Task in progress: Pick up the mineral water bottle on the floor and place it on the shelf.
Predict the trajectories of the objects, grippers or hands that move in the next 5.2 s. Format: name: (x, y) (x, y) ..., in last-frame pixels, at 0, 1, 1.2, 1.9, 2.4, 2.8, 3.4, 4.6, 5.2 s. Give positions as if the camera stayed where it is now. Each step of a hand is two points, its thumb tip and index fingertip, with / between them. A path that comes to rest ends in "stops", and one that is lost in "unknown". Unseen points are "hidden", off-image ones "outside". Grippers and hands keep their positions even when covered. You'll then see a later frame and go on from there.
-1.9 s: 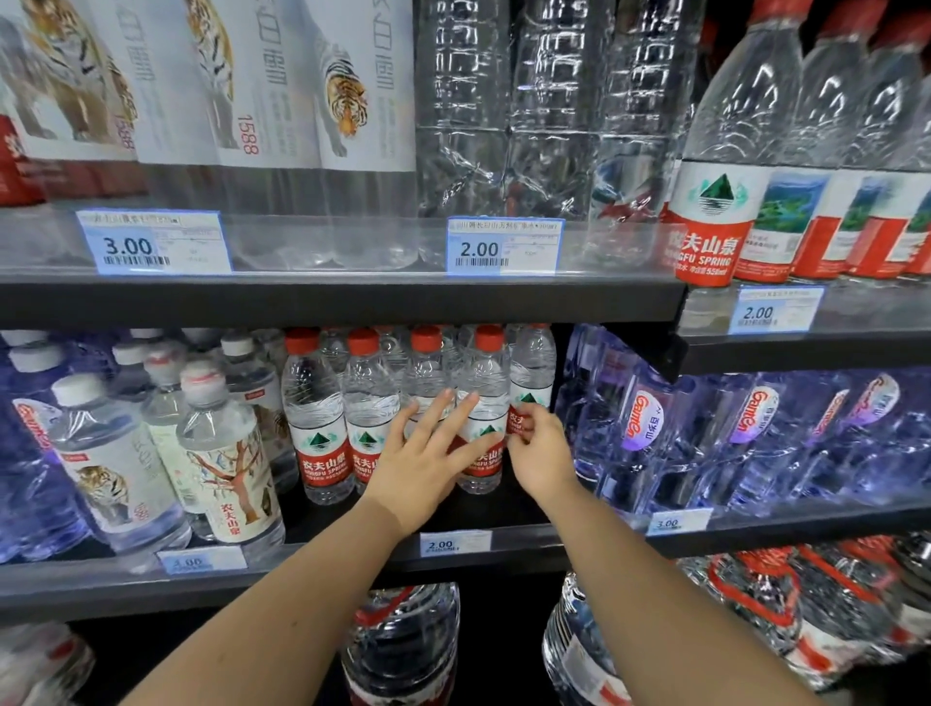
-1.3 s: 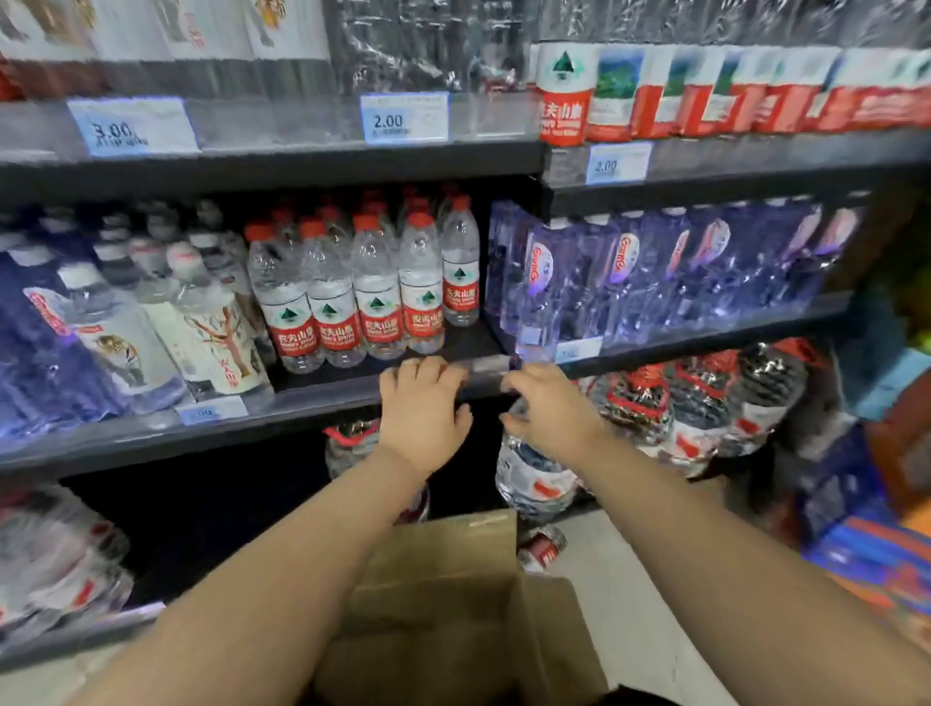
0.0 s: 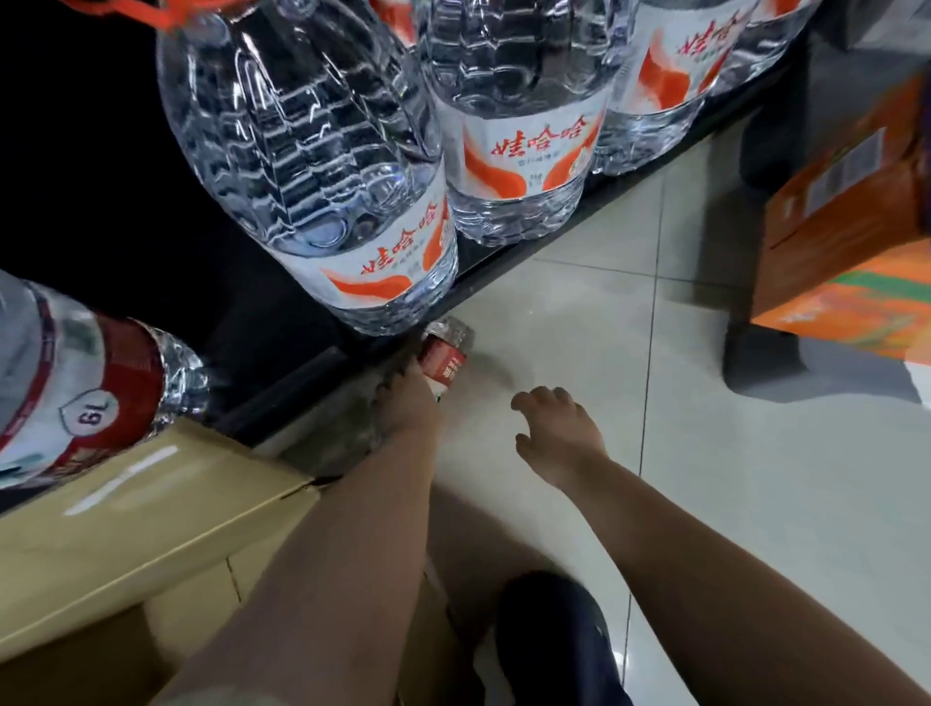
small red-capped water bottle: (435, 367) (773, 283) hidden hidden hidden hidden hidden hidden hidden
left hand: (438, 403)/(411, 360) (657, 425)/(644, 225) unknown
right hand: (528, 431)/(519, 404) (871, 447)/outside unknown

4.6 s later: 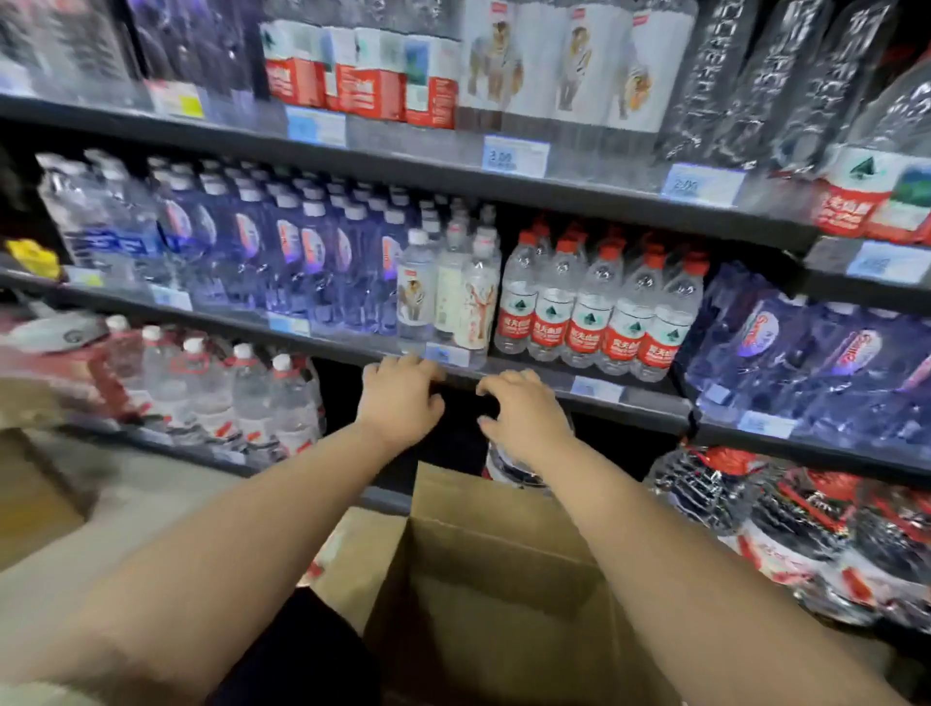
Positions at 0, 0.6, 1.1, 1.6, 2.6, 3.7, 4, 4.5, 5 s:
small red-capped water bottle: hidden (225, 595) (225, 595) (233, 588) (209, 481) (524, 336) (538, 302) (533, 291) (529, 311)
small red-capped water bottle: hidden (242, 622) (242, 622) (254, 619) (290, 518) (614, 394) (622, 331) (596, 313) (585, 327)
left hand: (437, 396)/(438, 375) (83, 653)/(85, 623) (173, 654)/(174, 629) (223, 622)/(209, 592) (221, 518)/(215, 506) (554, 357)/(536, 354) (555, 332)/(548, 314) (547, 312)/(528, 278) (537, 338)/(526, 307)
right hand: (479, 415)/(480, 385) (223, 560)/(216, 530) (257, 610)/(242, 595) (248, 632)/(220, 621) (309, 533)/(273, 501) (650, 410)/(607, 369) (656, 360)/(620, 314) (622, 333)/(587, 302) (613, 349)/(569, 324)

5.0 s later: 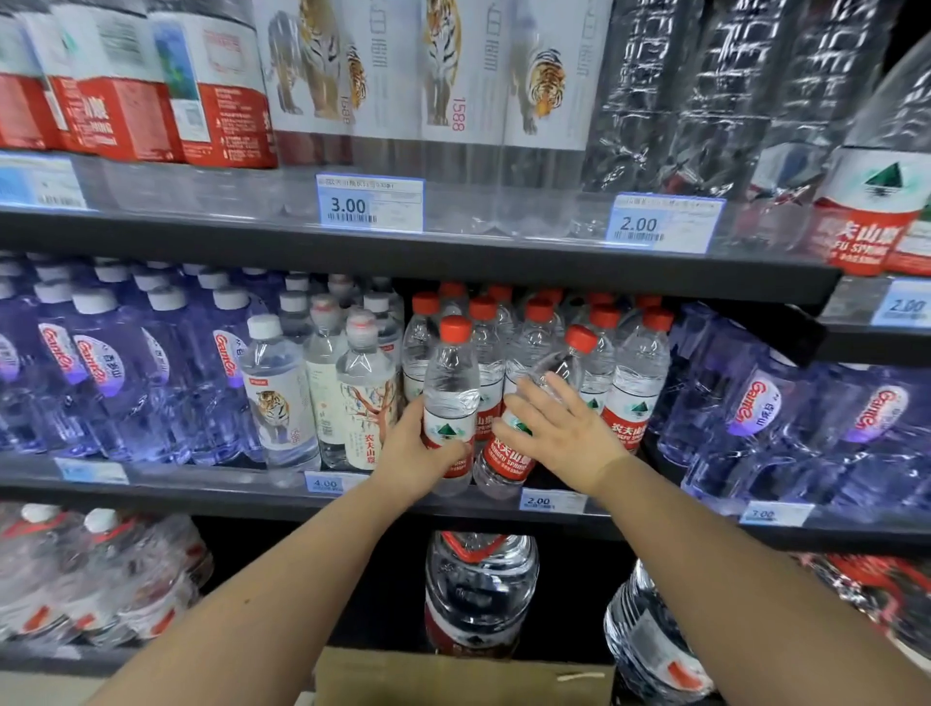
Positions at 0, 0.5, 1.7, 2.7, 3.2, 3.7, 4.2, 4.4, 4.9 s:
small red-capped water bottle: (451, 406) (449, 404) (426, 401) (413, 404) stops
small red-capped water bottle: (529, 415) (513, 414) (481, 405) (469, 396) stops
left hand: (466, 443)/(447, 397) (470, 445)/(444, 397) (427, 448)/(412, 408) (387, 504)/(389, 467) outside outside outside outside outside
right hand: (572, 436)/(509, 413) (559, 416)/(485, 396) (460, 445)/(491, 402) (451, 513)/(451, 466) outside outside outside outside outside

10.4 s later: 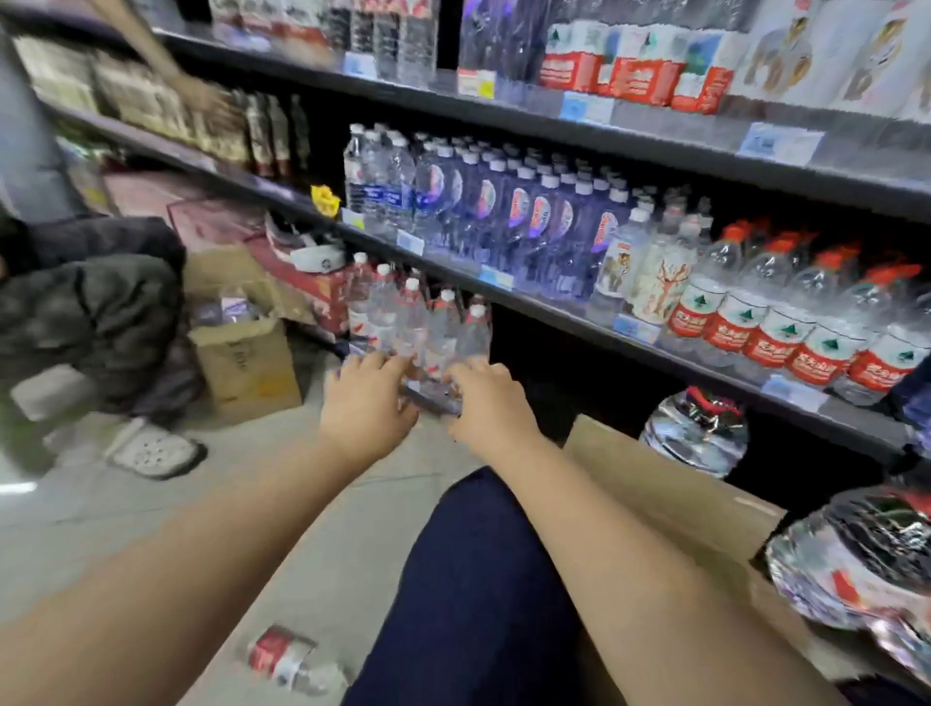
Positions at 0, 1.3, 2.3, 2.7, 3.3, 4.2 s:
small red-capped water bottle: (295, 662) (299, 667) (381, 421) (638, 361) outside (904, 338)
left hand: (411, 399)/(408, 369) (270, 669)/(298, 629) (400, 449)/(382, 429) (645, 386)/(625, 367) outside/(929, 368) (811, 360)/(829, 347)
right hand: (443, 414)/(447, 377) (327, 634)/(330, 620) (425, 424)/(425, 401) (671, 386)/(678, 350) (887, 409)/(925, 384) (870, 363)/(913, 344)

